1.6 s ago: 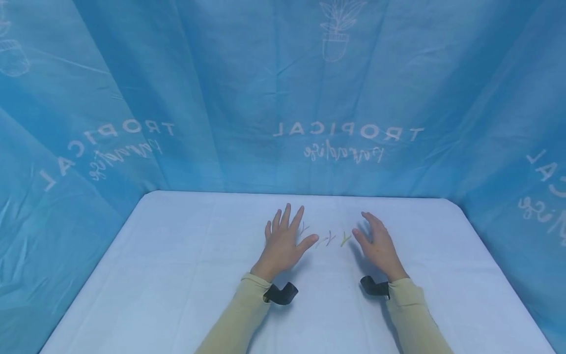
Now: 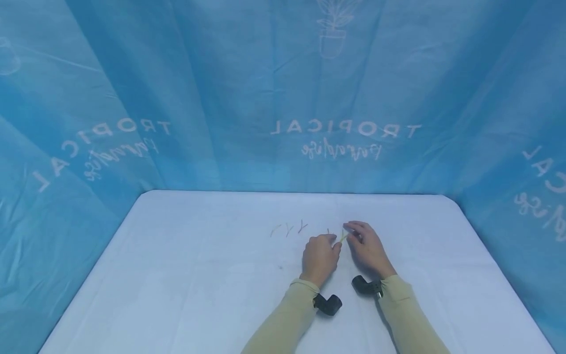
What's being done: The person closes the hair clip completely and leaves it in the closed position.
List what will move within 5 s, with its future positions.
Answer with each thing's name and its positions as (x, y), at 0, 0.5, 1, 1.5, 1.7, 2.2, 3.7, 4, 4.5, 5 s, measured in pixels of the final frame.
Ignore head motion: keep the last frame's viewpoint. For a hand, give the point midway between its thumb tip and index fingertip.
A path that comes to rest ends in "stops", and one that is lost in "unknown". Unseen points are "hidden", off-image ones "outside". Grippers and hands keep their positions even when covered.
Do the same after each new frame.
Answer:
left hand: (339, 240) (342, 242) (341, 242) (340, 242) (340, 242) (339, 240) (336, 228) stops

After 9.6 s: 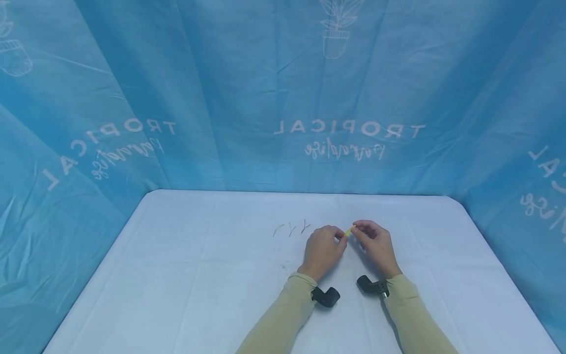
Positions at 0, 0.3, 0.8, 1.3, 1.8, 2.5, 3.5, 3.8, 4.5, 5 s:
left hand: (346, 237) (348, 238) (348, 240) (351, 242) (353, 243) (352, 245) (351, 245) (344, 241) (328, 241) (328, 242)
right hand: (354, 227) (355, 226) (354, 227) (353, 227) (354, 228) (355, 230) (354, 231) (354, 229) (347, 228) (342, 231)

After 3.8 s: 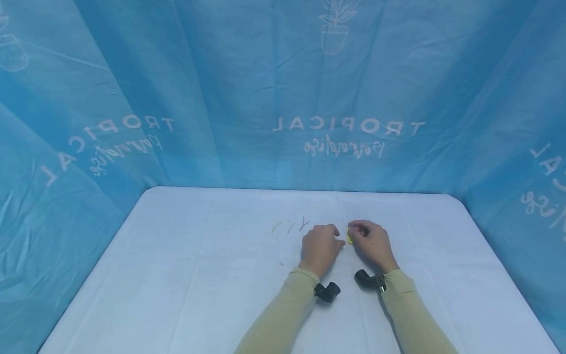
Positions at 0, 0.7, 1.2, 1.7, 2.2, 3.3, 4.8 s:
left hand: (343, 239) (326, 239) (326, 240) (326, 239) (327, 240) (326, 237) (325, 230)
right hand: (352, 227) (345, 226) (340, 229) (336, 232) stops

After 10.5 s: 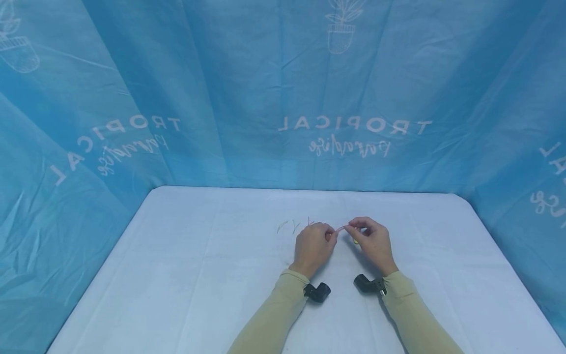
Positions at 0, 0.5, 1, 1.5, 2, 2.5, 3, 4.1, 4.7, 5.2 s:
left hand: (337, 233) (339, 234) (341, 237) (344, 237) (347, 239) (349, 240) (348, 239) (346, 241) (339, 236) (326, 233)

